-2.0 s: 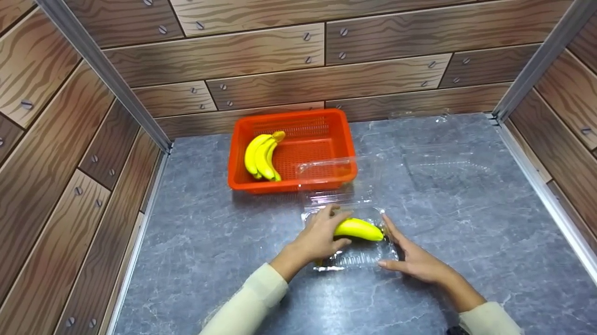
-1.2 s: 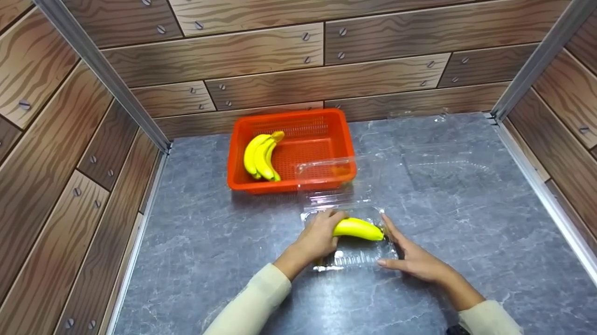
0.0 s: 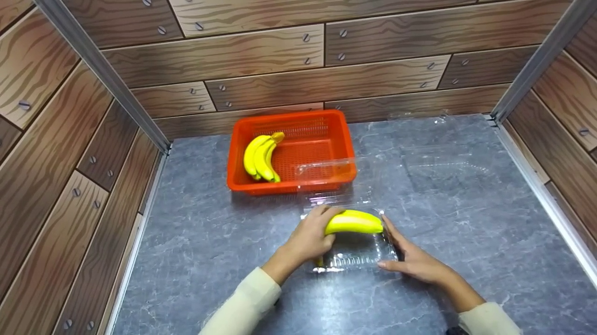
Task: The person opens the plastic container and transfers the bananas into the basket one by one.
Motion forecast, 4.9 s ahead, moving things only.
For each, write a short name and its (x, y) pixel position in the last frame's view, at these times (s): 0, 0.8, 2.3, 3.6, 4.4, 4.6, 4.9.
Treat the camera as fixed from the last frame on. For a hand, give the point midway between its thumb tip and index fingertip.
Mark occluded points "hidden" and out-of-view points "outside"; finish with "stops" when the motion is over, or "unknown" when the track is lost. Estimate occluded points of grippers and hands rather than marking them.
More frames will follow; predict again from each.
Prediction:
small yellow banana bunch: (343, 221) (293, 183) (288, 133) (295, 154) stops
left hand: (346, 224) (300, 189) (296, 144) (294, 151) (300, 207) (315, 218) (329, 228)

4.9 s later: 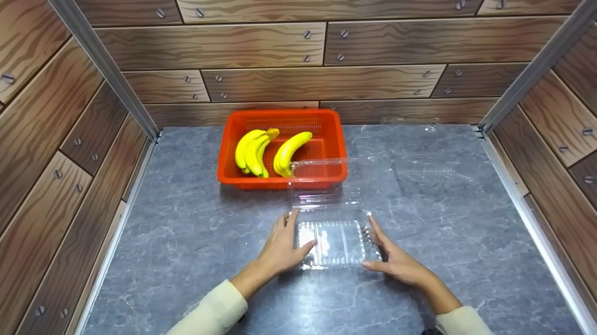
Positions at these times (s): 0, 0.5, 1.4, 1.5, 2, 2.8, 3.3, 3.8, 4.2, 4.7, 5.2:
clear plastic clamshell container: (331, 221) (333, 219) (373, 211) (379, 209) (385, 202) (394, 197) (391, 192) (388, 191) (386, 187) (384, 176) (382, 168)
left hand: (316, 226) (322, 228) (356, 215) (359, 213) (365, 199) (369, 184) (366, 183) (365, 186) (365, 192) (365, 200) (364, 190)
right hand: (375, 240) (376, 240) (412, 235) (415, 233) (420, 227) (426, 222) (426, 215) (427, 215) (425, 214) (422, 205) unknown

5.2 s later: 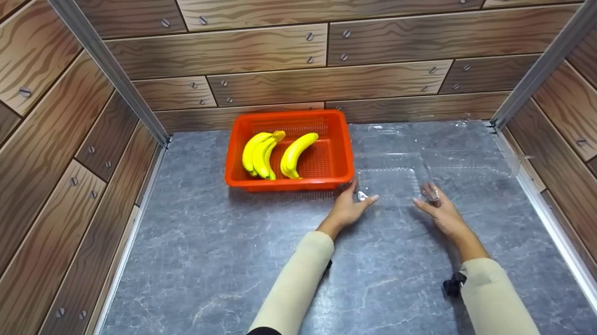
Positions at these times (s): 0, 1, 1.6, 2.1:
clear plastic clamshell container: (390, 167) (387, 162) (386, 156) (386, 156)

